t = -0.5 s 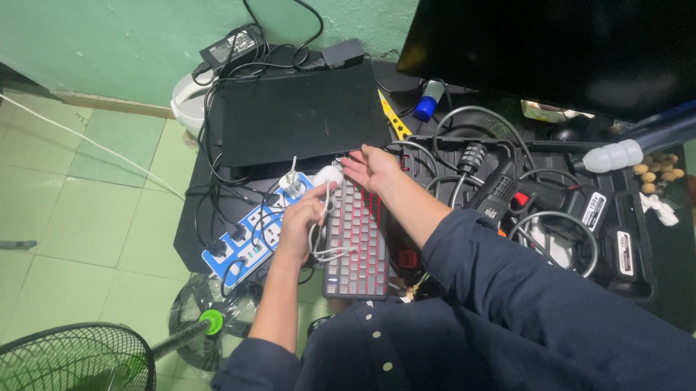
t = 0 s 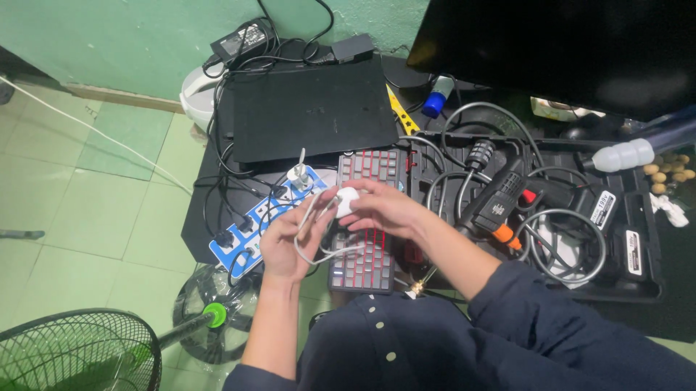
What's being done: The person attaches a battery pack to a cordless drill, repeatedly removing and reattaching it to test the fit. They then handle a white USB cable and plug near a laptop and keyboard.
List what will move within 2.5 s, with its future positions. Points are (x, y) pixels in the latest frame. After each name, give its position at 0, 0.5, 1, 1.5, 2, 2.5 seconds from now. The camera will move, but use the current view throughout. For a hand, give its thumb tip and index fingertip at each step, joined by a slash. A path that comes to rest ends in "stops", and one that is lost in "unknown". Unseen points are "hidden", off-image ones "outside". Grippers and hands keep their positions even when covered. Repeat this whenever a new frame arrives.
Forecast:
white earbud charging case: (347, 201) (356, 211) (375, 215) (378, 212) (330, 192) hidden
white USB cable: (304, 241) (372, 266) (344, 241) (346, 241) (349, 241) (346, 235)
left hand: (291, 226)/(305, 237) (348, 212)/(349, 195) (389, 249)/(367, 190) (392, 244)/(370, 184) (356, 184)/(354, 185) (319, 172)/(323, 180)
right hand: (356, 199)/(343, 190) (372, 223)/(359, 200) (390, 231)/(372, 202) (388, 225)/(372, 201) (353, 225)/(350, 214) (352, 216)/(361, 224)

